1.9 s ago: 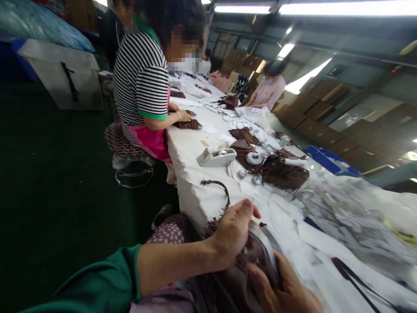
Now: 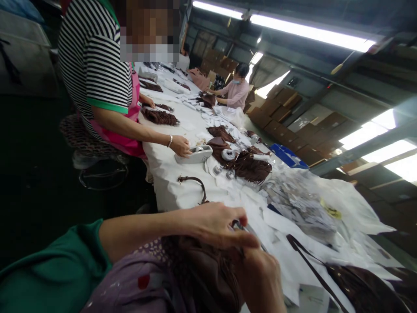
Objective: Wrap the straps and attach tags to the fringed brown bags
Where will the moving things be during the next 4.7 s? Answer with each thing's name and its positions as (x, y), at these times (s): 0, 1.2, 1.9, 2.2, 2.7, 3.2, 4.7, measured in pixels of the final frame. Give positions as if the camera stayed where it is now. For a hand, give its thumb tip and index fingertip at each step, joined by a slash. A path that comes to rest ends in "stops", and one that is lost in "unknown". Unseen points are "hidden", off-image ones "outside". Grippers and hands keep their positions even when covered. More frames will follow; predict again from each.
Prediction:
white-wrapped bag strap: (241, 229) (220, 172) (254, 204) (254, 218) (239, 216) (239, 217) (252, 231)
left hand: (260, 241)/(246, 229) (240, 147)/(228, 150) (266, 162)/(252, 171) (281, 211)/(266, 201) (264, 215)/(247, 210) (239, 178)/(236, 188) (276, 258)/(268, 229)
right hand: (232, 237)/(229, 236) (266, 239)/(263, 241) (249, 211)/(247, 199) (253, 218)/(245, 224) (248, 219)/(240, 217) (239, 217)/(234, 217) (245, 236)/(239, 233)

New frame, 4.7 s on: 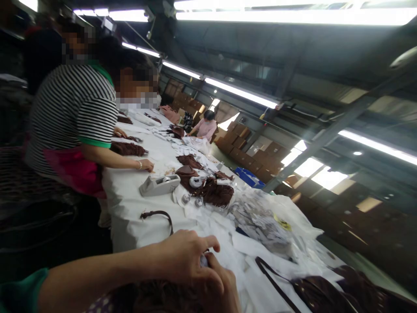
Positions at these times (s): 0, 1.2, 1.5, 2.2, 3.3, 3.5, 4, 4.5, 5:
white-wrapped bag strap: (205, 259) (170, 210) (189, 229) (196, 250) (211, 255) (214, 260) (213, 262) (215, 250) (227, 253)
left hand: (220, 282)/(217, 253) (187, 194)/(176, 194) (202, 213)/(192, 208) (206, 214)/(200, 218) (214, 229)/(208, 235) (224, 237)/(220, 241) (234, 249)/(221, 243) (219, 223)/(212, 227) (243, 253)/(235, 247)
right hand: (200, 267)/(197, 266) (246, 277)/(243, 271) (226, 271)/(239, 252) (213, 265)/(209, 266) (213, 263)/(207, 265) (213, 264)/(214, 264) (238, 261)/(235, 267) (219, 255)/(212, 253) (222, 259)/(224, 255)

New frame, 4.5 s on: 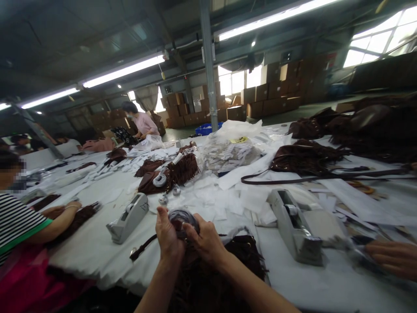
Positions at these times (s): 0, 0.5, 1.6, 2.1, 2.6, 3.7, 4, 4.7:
white-wrapped bag strap: (182, 223) (190, 214) (193, 210) (202, 211) (202, 211) (213, 229) (216, 228) (217, 230)
left hand: (162, 205)/(169, 209) (194, 204)/(192, 204) (184, 194)/(181, 199) (201, 193)/(199, 198) (192, 193)/(195, 205) (215, 226)/(215, 227) (218, 228)/(213, 234) (208, 221)/(209, 233)
right hand: (185, 223)/(188, 224) (191, 222)/(195, 215) (194, 206)/(197, 213) (199, 212)/(204, 208) (206, 207)/(208, 211) (214, 232)/(218, 229) (217, 231)/(219, 230) (224, 286)/(220, 260)

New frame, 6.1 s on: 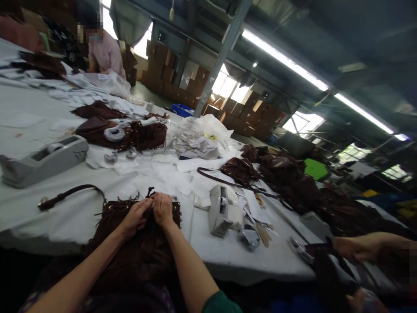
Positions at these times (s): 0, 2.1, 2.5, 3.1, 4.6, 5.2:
white-wrapped bag strap: (150, 205) (160, 204) (156, 202) (154, 199) (161, 201) (157, 208)
tan and white paper strip: hidden (254, 211) (226, 211) (161, 209) (155, 195) (164, 202)
left hand: (153, 201)/(156, 202) (155, 202)/(153, 205) (149, 196)/(148, 204) (147, 194)/(148, 201) (155, 201)/(156, 205) (161, 215)/(164, 213)

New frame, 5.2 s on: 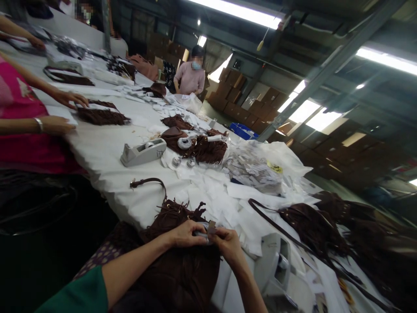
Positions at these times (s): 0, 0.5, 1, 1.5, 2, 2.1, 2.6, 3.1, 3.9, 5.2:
white-wrapped bag strap: (204, 230) (204, 233) (203, 234) (202, 232) (198, 222) (199, 220) (199, 217) (201, 224) (201, 227) (206, 229)
tan and white paper strip: (212, 228) (210, 233) (207, 235) (207, 229) (202, 221) (201, 219) (200, 213) (201, 222) (201, 224) (204, 230)
piece of clear tape: hidden hidden hidden hidden hidden hidden hidden hidden (290, 297) (236, 267)
left hand: (206, 241)/(208, 239) (207, 246)/(202, 246) (204, 247)/(202, 248) (204, 245)/(205, 244) (204, 225)/(199, 229) (203, 221)/(199, 226) (199, 213)/(196, 220) (201, 220)/(195, 225) (201, 223)/(195, 228) (204, 229)/(198, 230)
right hand: (208, 234)/(206, 235) (213, 236)/(207, 234) (216, 236)/(204, 238) (212, 235)/(208, 238) (209, 223)/(205, 228) (208, 222)/(203, 224) (202, 235)/(198, 217) (310, 289)/(306, 286) outside (234, 279)/(229, 283)

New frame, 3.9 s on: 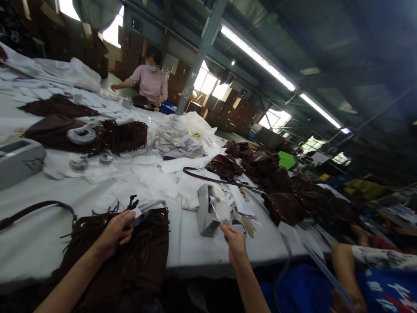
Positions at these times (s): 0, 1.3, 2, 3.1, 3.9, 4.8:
white-wrapped bag strap: (138, 216) (144, 214) (144, 211) (137, 212) (134, 217) (159, 208)
tan and white paper strip: (137, 212) (142, 216) (139, 212) (135, 209) hidden (158, 209)
piece of clear tape: (217, 215) (177, 225) (141, 214) hidden hidden hidden
left hand: (136, 211)/(133, 220) (141, 215)/(137, 220) (141, 213)/(138, 219) (131, 205)/(130, 217) (137, 206)/(143, 211) (125, 203)/(132, 209)
right hand: (219, 223)/(218, 227) (176, 235)/(175, 239) (141, 215)/(144, 229) (138, 213)/(139, 216) (137, 209)/(134, 207) (169, 220)/(161, 210)

